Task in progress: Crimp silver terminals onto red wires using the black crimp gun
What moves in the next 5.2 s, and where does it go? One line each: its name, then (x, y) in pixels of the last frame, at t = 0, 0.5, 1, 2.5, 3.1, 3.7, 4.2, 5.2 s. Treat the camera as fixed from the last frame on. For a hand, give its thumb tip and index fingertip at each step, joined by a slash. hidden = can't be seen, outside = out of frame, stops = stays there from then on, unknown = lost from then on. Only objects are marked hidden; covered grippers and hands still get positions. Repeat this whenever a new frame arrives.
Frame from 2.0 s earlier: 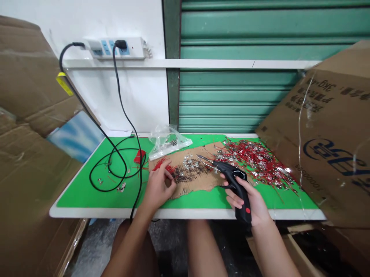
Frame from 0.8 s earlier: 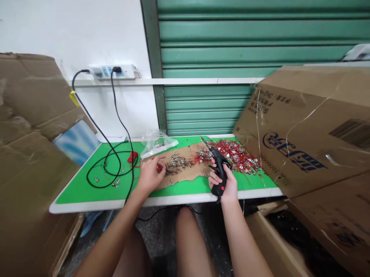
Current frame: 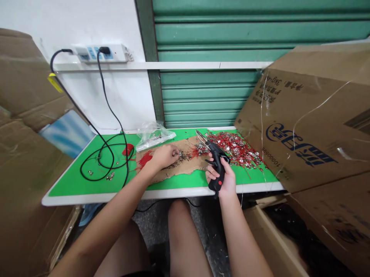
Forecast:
black crimp gun: (217, 158) (216, 157) (215, 158) (215, 159) (214, 159) (215, 160) (214, 160) (202, 163)
left hand: (177, 155)/(178, 156) (178, 154)/(179, 156) (179, 153)/(176, 155) (150, 161)/(151, 163) (154, 156)/(153, 157) (152, 154)/(153, 155) (160, 164)/(164, 163) (158, 167)/(162, 162)
right hand: (218, 157)/(213, 153) (217, 156)/(212, 153) (217, 157)/(211, 153) (216, 158)/(211, 155) (216, 158)/(211, 155) (216, 158)/(211, 156) (216, 158)/(211, 156) (195, 162)/(194, 167)

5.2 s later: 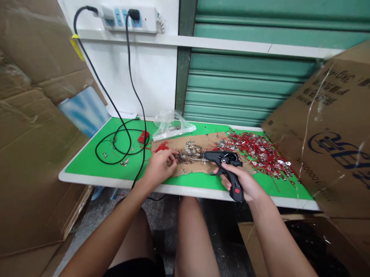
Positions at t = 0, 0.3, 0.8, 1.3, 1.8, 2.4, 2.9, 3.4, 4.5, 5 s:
left hand: (174, 161)/(178, 156) (175, 161)/(177, 150) (174, 162)/(177, 151) (174, 161)/(177, 150) (174, 161)/(177, 149) (174, 161)/(176, 149) (174, 161)/(177, 149) (174, 161)/(177, 149) (174, 161)/(177, 148) (175, 160)/(178, 146)
right hand: (220, 163)/(216, 168) (217, 164)/(213, 173) (215, 164)/(212, 175) (215, 165)/(212, 174) (214, 165)/(213, 175) (214, 165)/(213, 168) (215, 165)/(209, 165) (215, 164)/(210, 165) (215, 165)/(210, 165) (231, 161)/(221, 160)

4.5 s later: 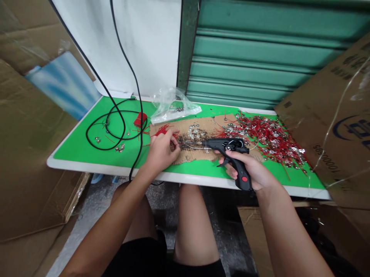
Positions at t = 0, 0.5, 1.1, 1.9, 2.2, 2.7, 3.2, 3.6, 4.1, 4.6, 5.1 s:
black crimp gun: (233, 152) (243, 151) (248, 150) (250, 147) (261, 150) (269, 151) (266, 151) stops
left hand: (176, 147)/(179, 133) (176, 147)/(180, 130) (179, 145)/(183, 130) (179, 144)/(183, 131) (180, 144)/(183, 134) (229, 135)/(231, 128) (194, 126)/(192, 130) (205, 134)/(200, 138) (210, 128)/(204, 126) (194, 134)/(198, 135) (188, 140)/(190, 142)
right hand: (223, 152)/(216, 152) (243, 148)/(230, 146) (247, 146)/(238, 144) (251, 146)/(244, 140) (261, 147)/(254, 141) (272, 149)/(266, 143) (269, 149)/(261, 142) (268, 149)/(260, 142) (267, 148)/(258, 142) (266, 149)/(259, 143) (267, 150)/(263, 142)

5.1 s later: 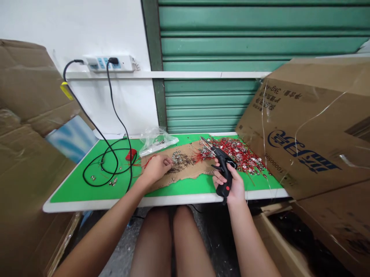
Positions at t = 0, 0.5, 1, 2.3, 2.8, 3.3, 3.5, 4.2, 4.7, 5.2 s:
black crimp gun: (223, 163) (223, 163) (222, 162) (222, 163) (222, 163) (221, 163) (220, 163) (211, 167) (203, 169) (202, 169)
left hand: (170, 165)/(172, 166) (158, 161)/(156, 165) (153, 165)/(152, 167) (154, 166)/(153, 166) (155, 162)/(156, 162) (166, 171)/(166, 172) (165, 170)/(165, 172) (161, 169)/(161, 171) stops
right hand: (224, 163)/(221, 158) (224, 163)/(219, 158) (223, 163)/(219, 158) (223, 163)/(219, 159) (223, 163)/(219, 159) (223, 163)/(218, 160) (222, 163)/(217, 160) (208, 165)/(202, 165) (196, 168)/(196, 177) (195, 169)/(195, 178)

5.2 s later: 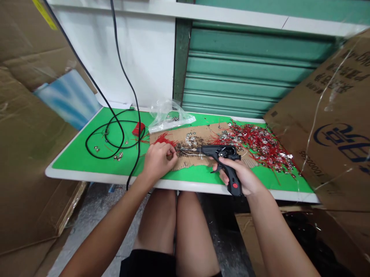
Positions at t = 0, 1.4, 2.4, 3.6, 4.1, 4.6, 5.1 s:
black crimp gun: (225, 158) (225, 158) (225, 158) (225, 159) (226, 159) (229, 158) (239, 156)
right hand: (216, 157)/(213, 168) (216, 158)/(212, 162) (214, 158)/(210, 158) (215, 158)/(211, 159) (215, 158)/(210, 159) (223, 156)/(216, 157) (236, 152)/(227, 151)

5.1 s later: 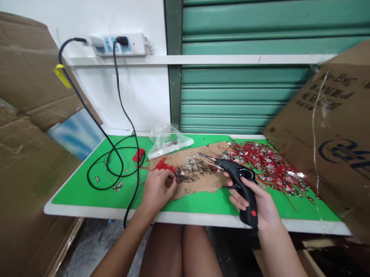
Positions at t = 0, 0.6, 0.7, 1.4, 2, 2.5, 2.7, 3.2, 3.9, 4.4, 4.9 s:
black crimp gun: (239, 181) (247, 181) (250, 181) (259, 178) (259, 181) (257, 181) (259, 182) (258, 181) (257, 179) (255, 179) (253, 179)
left hand: (173, 179)/(173, 181) (173, 179)/(173, 180) (172, 179)/(173, 180) (195, 170)/(195, 172) (193, 157)/(190, 158) (191, 156)/(191, 153) (192, 156)/(190, 156) (194, 156)/(193, 156) (192, 160)/(192, 160) (178, 172)/(175, 173) (162, 174)/(160, 173)
right hand: (236, 177)/(227, 175) (247, 179)/(237, 174) (250, 179)/(240, 174) (263, 180)/(255, 172) (261, 180)/(253, 173) (259, 179)/(252, 172) (260, 179)/(253, 172) (260, 179)/(253, 172) (259, 179)/(251, 172) stops

